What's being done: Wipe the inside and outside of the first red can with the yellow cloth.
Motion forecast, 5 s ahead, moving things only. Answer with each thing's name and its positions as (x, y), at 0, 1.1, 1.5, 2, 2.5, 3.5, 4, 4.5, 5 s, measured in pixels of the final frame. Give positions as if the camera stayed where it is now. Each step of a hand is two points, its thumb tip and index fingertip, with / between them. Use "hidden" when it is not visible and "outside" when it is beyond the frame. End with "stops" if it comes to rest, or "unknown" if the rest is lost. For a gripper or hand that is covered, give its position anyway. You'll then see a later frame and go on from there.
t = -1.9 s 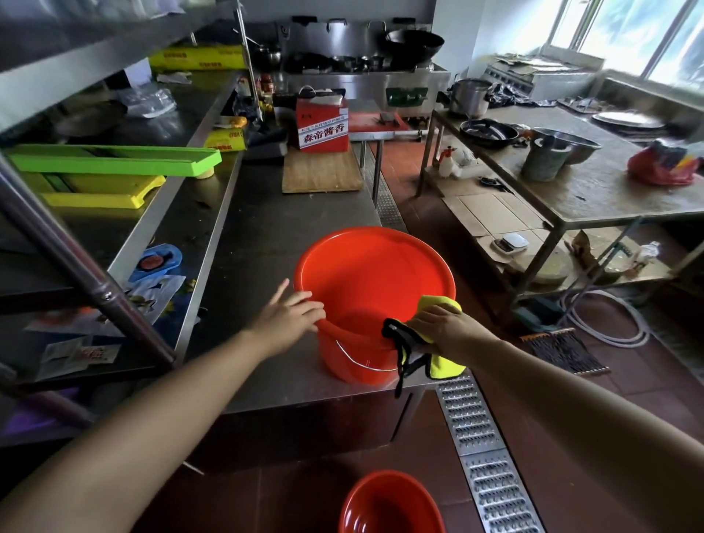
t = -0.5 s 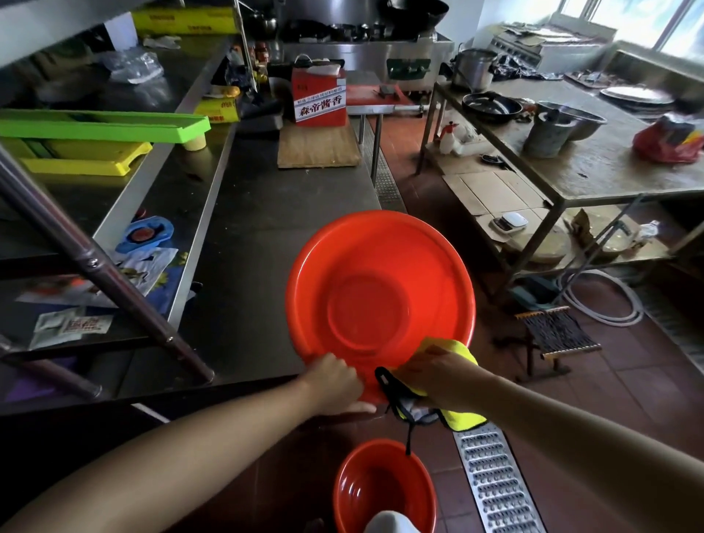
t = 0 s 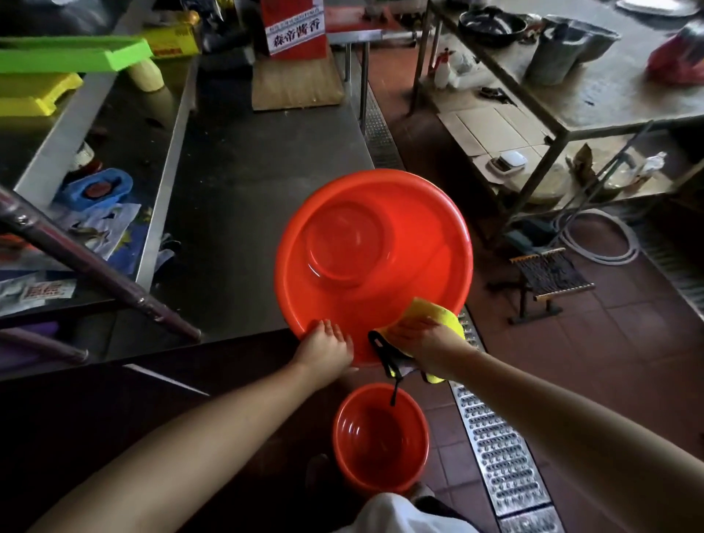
red plastic bucket: (374, 264) (406, 275) (403, 271) (407, 276) (405, 278) (397, 268) (406, 268) (402, 261) (382, 253)
yellow cloth with black trim: (421, 335) (393, 311) (389, 289) (385, 306) (402, 327) (391, 313) (387, 311) (405, 350) (427, 323)
left hand: (355, 353)/(346, 320) (336, 363)/(332, 342) (333, 363)/(331, 339) (332, 365)/(331, 341) (336, 360)/(334, 342) (342, 361)/(339, 339) (333, 365)/(329, 347) (341, 345)/(337, 343) (319, 334)/(309, 312)
right hand: (398, 363)/(391, 337) (356, 307)/(358, 294) (361, 288)/(367, 275) (353, 301)/(361, 289) (371, 326)/(369, 306) (359, 312)/(359, 299) (357, 310)/(355, 296) (372, 362)/(368, 327) (409, 344)/(397, 325)

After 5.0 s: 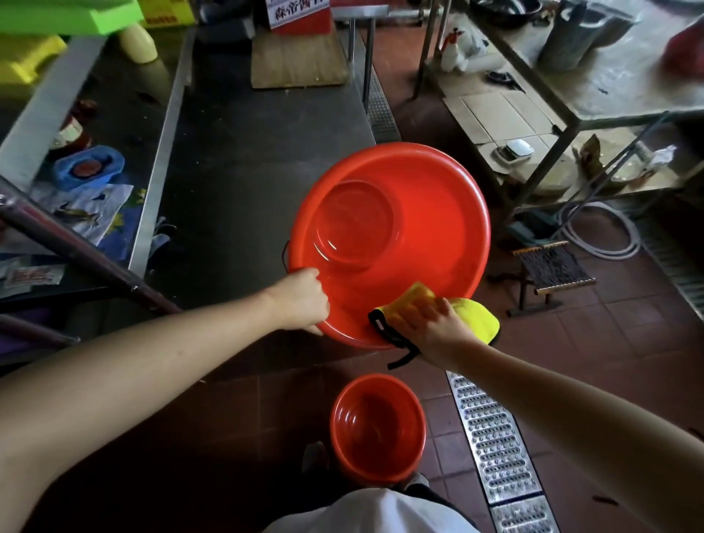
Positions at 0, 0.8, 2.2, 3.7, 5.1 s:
red plastic bucket: (389, 244) (395, 231) (411, 259) (405, 250) (402, 249)
yellow cloth with black trim: (435, 319) (421, 323) (421, 301) (417, 339) (423, 324)
left hand: (322, 328)/(312, 304) (356, 332)/(346, 316) (334, 341)/(332, 316) (336, 333)/(338, 315) (337, 336)/(330, 311)
right hand: (415, 340)/(403, 320) (386, 357)/(381, 307) (385, 298)/(385, 280) (377, 336)/(376, 313) (399, 371)/(389, 330)

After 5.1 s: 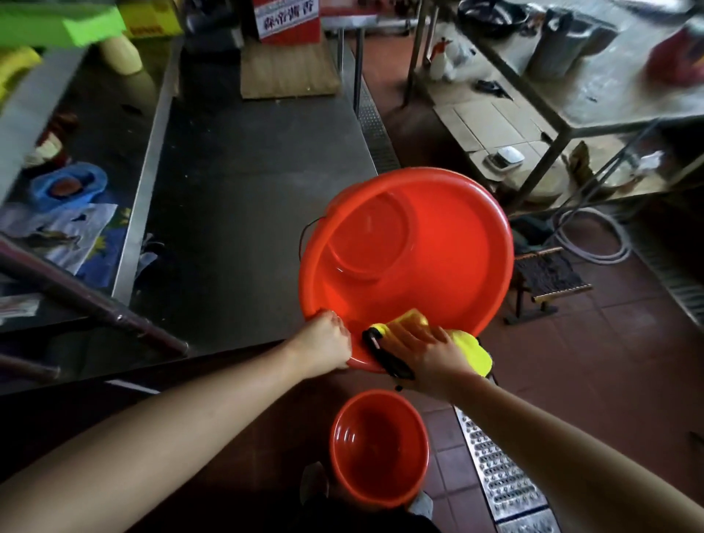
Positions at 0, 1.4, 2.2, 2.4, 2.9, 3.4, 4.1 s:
red plastic bucket: (405, 267) (408, 274) (405, 281) (415, 281) (411, 274) (413, 272) (399, 265)
yellow cloth with black trim: (429, 345) (441, 330) (396, 320) (396, 302) (421, 342) (419, 337) (405, 321)
left hand: (340, 361)/(331, 334) (338, 377)/(328, 355) (325, 379)/(325, 350) (333, 382)/(331, 351) (350, 364)/(331, 352) (363, 369)/(345, 342) (345, 368)/(324, 354)
right hand: (405, 397)/(393, 352) (400, 322)/(397, 299) (360, 315)/(357, 301) (362, 298)/(362, 286) (375, 337)/(373, 318) (376, 329)/(375, 314) (367, 326)/(360, 309)

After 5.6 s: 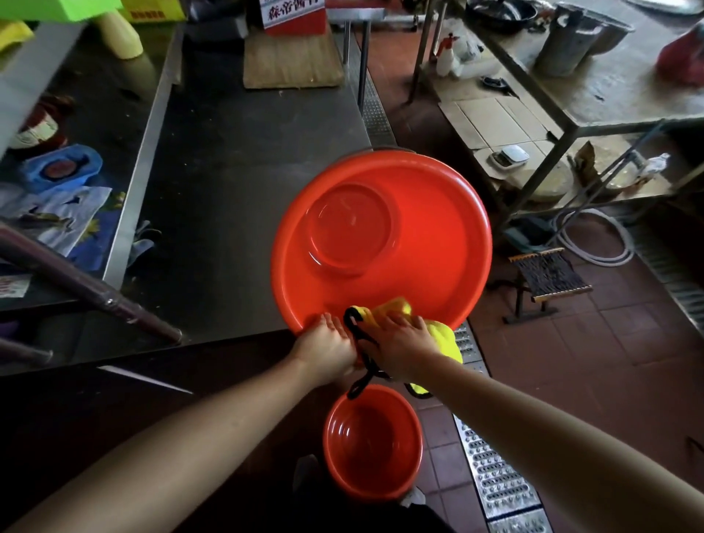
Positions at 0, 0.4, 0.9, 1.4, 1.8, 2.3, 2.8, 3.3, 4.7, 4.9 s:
red plastic bucket: (382, 251) (399, 269) (406, 265) (415, 270) (408, 270) (407, 271) (408, 270) (400, 266) (382, 261) (398, 263)
yellow cloth with black trim: (407, 341) (401, 337) (415, 300) (390, 293) (414, 338) (409, 330) (387, 301) (418, 355) (421, 338) (422, 332)
left hand: (354, 357)/(343, 318) (342, 362)/(324, 344) (332, 372)/(328, 348) (323, 359)/(328, 339) (342, 357)/(336, 333) (337, 369)/(327, 347) (325, 370)/(322, 348) (337, 346)/(336, 326) (354, 381)/(327, 341) (344, 389)/(329, 360)
right hand: (360, 342)/(354, 316) (362, 331)/(356, 310) (382, 297)/(377, 286) (360, 288)/(357, 278) (372, 333)/(369, 314) (369, 320)/(367, 303) (354, 295)/(353, 283) (366, 377)/(371, 328) (376, 329)/(371, 314) (372, 326)/(371, 310)

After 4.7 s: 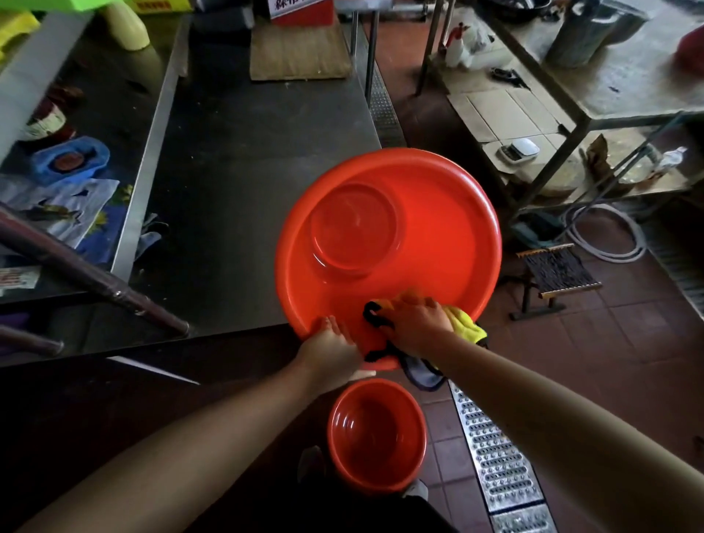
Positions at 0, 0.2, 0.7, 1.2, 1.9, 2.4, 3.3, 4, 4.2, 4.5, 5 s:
red plastic bucket: (388, 255) (404, 258) (406, 267) (411, 263) (407, 264) (416, 264) (404, 257) (388, 249) (391, 256) (406, 253) (410, 268)
yellow cloth with black trim: (427, 333) (428, 328) (394, 318) (387, 296) (430, 360) (398, 299) (435, 342) (443, 338) (422, 350) (419, 337) (419, 315)
left hand: (360, 375)/(333, 335) (349, 383)/(334, 354) (340, 375)/(335, 344) (335, 376)/(332, 345) (350, 347)/(351, 323) (328, 370)/(328, 346) (339, 340)/(338, 325) (372, 359)/(357, 319) (369, 368)/(354, 320) (363, 390)/(338, 354) (349, 369)/(336, 345)
right hand: (382, 323)/(377, 308) (378, 321)/(377, 304) (354, 308)/(352, 295) (354, 287)/(355, 279) (388, 354)/(387, 329) (364, 291)/(364, 285) (400, 382)/(384, 328) (399, 368)/(388, 329) (373, 348)/(368, 322) (366, 325)/(365, 311) (383, 310)/(381, 296)

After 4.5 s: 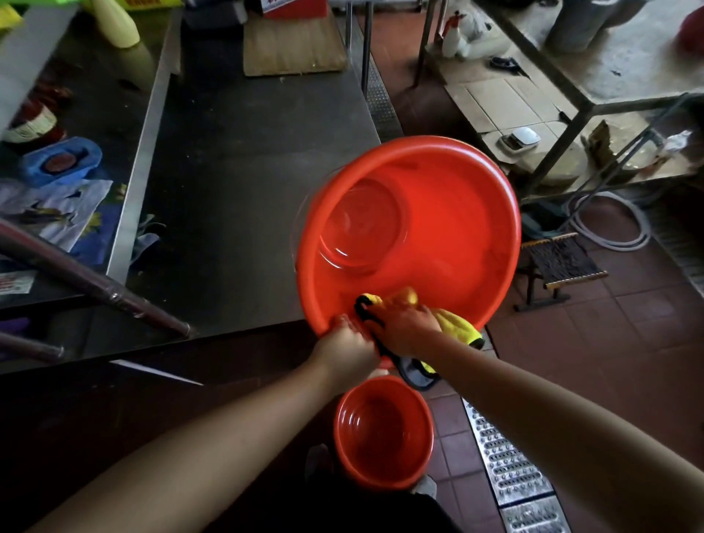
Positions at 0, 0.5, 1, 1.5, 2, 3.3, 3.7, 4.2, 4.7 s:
red plastic bucket: (408, 246) (413, 262) (415, 254) (407, 253) (417, 257) (403, 243) (401, 236) (406, 256) (397, 261)
yellow cloth with black trim: (424, 332) (423, 309) (399, 291) (444, 352) (409, 304) (457, 325) (452, 322) (435, 330) (400, 321)
left hand: (368, 387)/(342, 352) (353, 366)/(339, 342) (366, 367)/(343, 343) (372, 357)/(355, 319) (357, 398)/(347, 357) (327, 339)/(320, 298) (390, 355)/(362, 315) (363, 373)/(340, 352) (346, 371)/(334, 344)
right hand: (369, 322)/(368, 307) (386, 305)/(383, 292) (364, 284)/(363, 276) (392, 344)/(387, 319) (368, 293)/(367, 282) (431, 347)/(408, 322) (416, 357)/(397, 316) (379, 319)/(380, 301) (359, 314)/(366, 299)

